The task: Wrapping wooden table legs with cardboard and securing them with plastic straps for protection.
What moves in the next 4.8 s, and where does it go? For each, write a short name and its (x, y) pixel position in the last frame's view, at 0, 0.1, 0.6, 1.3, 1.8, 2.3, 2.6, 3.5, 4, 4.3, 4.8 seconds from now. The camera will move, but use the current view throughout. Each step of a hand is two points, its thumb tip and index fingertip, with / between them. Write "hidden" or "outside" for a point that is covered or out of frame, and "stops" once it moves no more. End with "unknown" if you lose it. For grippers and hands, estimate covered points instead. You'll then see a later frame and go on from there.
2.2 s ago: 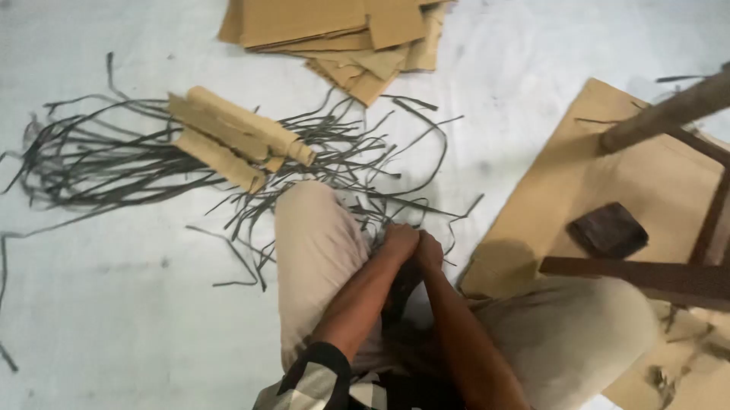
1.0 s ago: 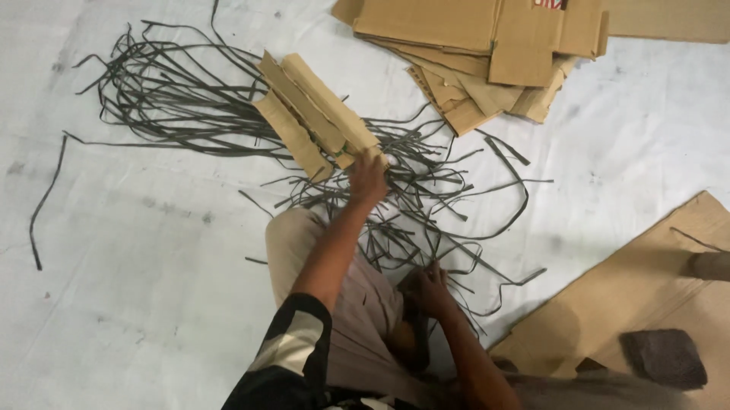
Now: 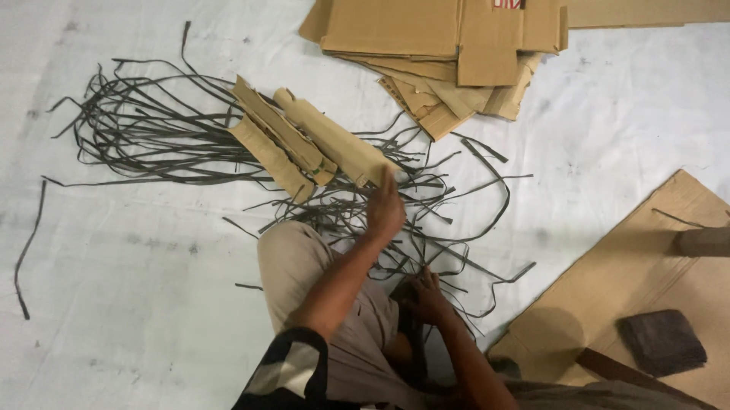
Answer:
curled cardboard strip: (341, 145) (360, 156) (490, 223) (578, 279) outside outside outside outside stops
short black plastic strap: (489, 309) (489, 309) (489, 309) (489, 309) (489, 309) (489, 309) (489, 309) (489, 309) (489, 309) (489, 309) (532, 312)
left hand: (397, 200)/(391, 177) (416, 219)/(412, 194) (502, 325)/(511, 312) (557, 298)/(549, 277) (620, 396)/(620, 401) outside outside (599, 395)/(615, 380) (519, 333)/(523, 323) (488, 304)/(493, 298) (501, 306)/(502, 301)
right hand: (399, 303)/(408, 282) (401, 301)/(410, 290) (525, 266)/(505, 266) (560, 332)/(570, 325) outside outside outside (565, 401)/(556, 403) (521, 349)/(521, 347) (488, 335)/(497, 322) (535, 325)/(538, 315)

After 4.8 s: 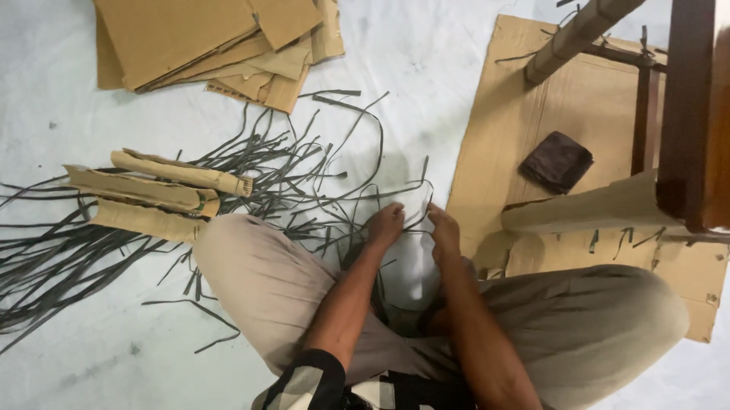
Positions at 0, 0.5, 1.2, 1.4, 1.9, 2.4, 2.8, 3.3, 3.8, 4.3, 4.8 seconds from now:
curled cardboard strip: (586, 207) (586, 207) (586, 207) (601, 232) (614, 235) (627, 236) (632, 238) (627, 248) (634, 254) (640, 258) (672, 267)
short black plastic strap: (428, 203) (477, 203) (674, 313) outside (710, 311) (686, 294) (689, 280) (686, 269) (686, 263) (681, 263) (689, 260)
left hand: (403, 213)/(404, 209) (482, 201)/(479, 198) (588, 249)/(600, 199) (630, 274)/(635, 198) (658, 286)/(651, 219) (643, 277)/(658, 212) (628, 270)/(662, 218) (650, 214)/(648, 223) (663, 213)/(667, 218) (657, 212)/(660, 215) (657, 214)/(650, 221)
right hand: (432, 212)/(432, 202) (480, 211)/(481, 207) (650, 313)/(645, 322) (707, 329)/(689, 333) (711, 283)/(692, 283) (654, 268)/(673, 268) (634, 265)/(658, 267) (639, 259)/(652, 263) (650, 255)/(666, 278) (654, 259)/(670, 285) (646, 260)/(660, 273)

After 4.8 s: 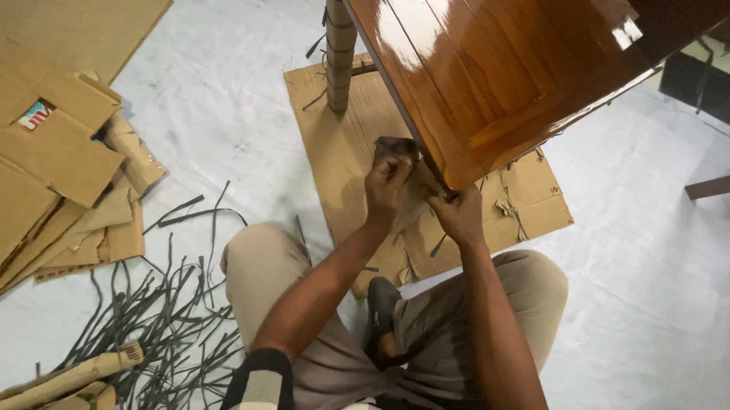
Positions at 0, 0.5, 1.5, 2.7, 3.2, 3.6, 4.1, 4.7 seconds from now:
short black plastic strap: (423, 182) (427, 187) (431, 202) (424, 205) (423, 211) (423, 208) stops
left hand: (409, 159)/(408, 166) (422, 182)/(418, 181) (424, 198)/(423, 198) (421, 217)/(422, 218) (411, 219)/(414, 216) (413, 211)/(415, 208) (425, 209)/(425, 207) (426, 200)/(426, 204)
right hand: (427, 192)/(440, 195) (429, 190)/(456, 189) (436, 206)/(429, 214) (426, 201)/(426, 222) (426, 208)/(427, 212) (426, 214)/(425, 211) (429, 213)/(429, 213) (432, 211)/(430, 215)

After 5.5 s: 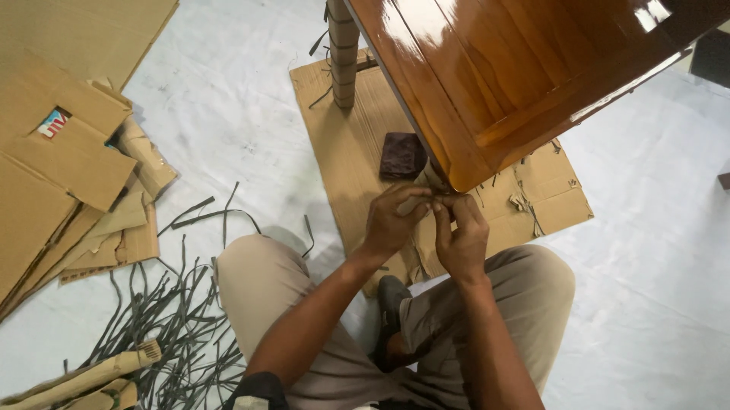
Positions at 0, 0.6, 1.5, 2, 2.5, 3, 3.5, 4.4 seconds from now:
left hand: (427, 204)/(430, 191) (425, 197)/(426, 197) (417, 190)/(420, 193) (427, 205)/(431, 209) (429, 200)/(430, 203) (425, 198)/(436, 195) (427, 195)/(433, 194) (430, 195)/(432, 197)
right hand: (438, 202)/(436, 205) (450, 201)/(457, 203) (460, 197)/(463, 201) (449, 208)/(450, 206) (437, 202)/(434, 199) (442, 200)/(441, 203) stops

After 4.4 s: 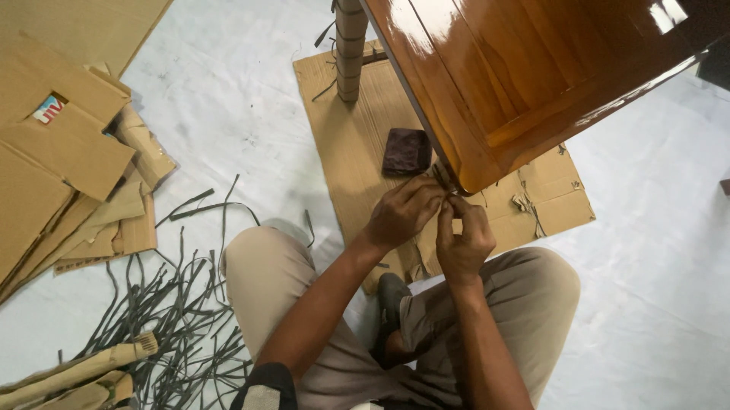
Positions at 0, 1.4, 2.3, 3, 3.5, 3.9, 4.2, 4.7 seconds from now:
short black plastic strap: (446, 192) (442, 194) (444, 192) (428, 152) stops
black plastic strap: hidden hidden hidden hidden hidden (270, 273) (270, 266) (276, 226)
left hand: (439, 193)/(441, 195) (431, 190)/(437, 187) (430, 183)/(433, 180) (348, 196)/(350, 186) (295, 248)/(297, 241) (289, 278)/(291, 278) (281, 269)/(280, 271) (268, 216)/(272, 215)
right hand: (451, 200)/(450, 199) (448, 205)/(448, 203) (445, 209)/(444, 211) (379, 219)/(385, 228) (346, 248)/(349, 244) (326, 261)/(328, 255) (325, 262)/(327, 256) (294, 230)/(287, 230)

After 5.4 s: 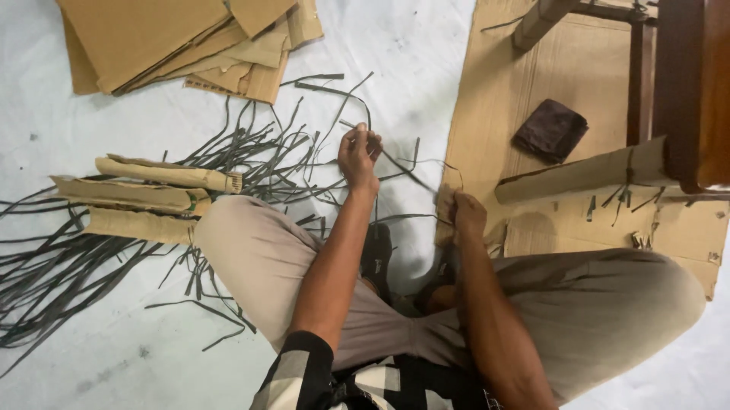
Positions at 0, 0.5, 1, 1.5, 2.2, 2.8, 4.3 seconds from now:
black plastic strap: (398, 165) (419, 154) (503, 194) (559, 213) (605, 213) (580, 199) (558, 222)
left hand: (362, 124)/(362, 129) (412, 120)/(416, 121) (508, 168)/(507, 174) (547, 182)/(546, 169) (577, 211)/(591, 174) (545, 192)/(576, 166) (553, 210)/(552, 206)
right hand: (454, 191)/(453, 193) (438, 251)/(429, 263) (510, 216)/(499, 205) (576, 248)/(562, 243) (618, 206)/(609, 204) (624, 210)/(615, 208) (584, 227)/(577, 227)

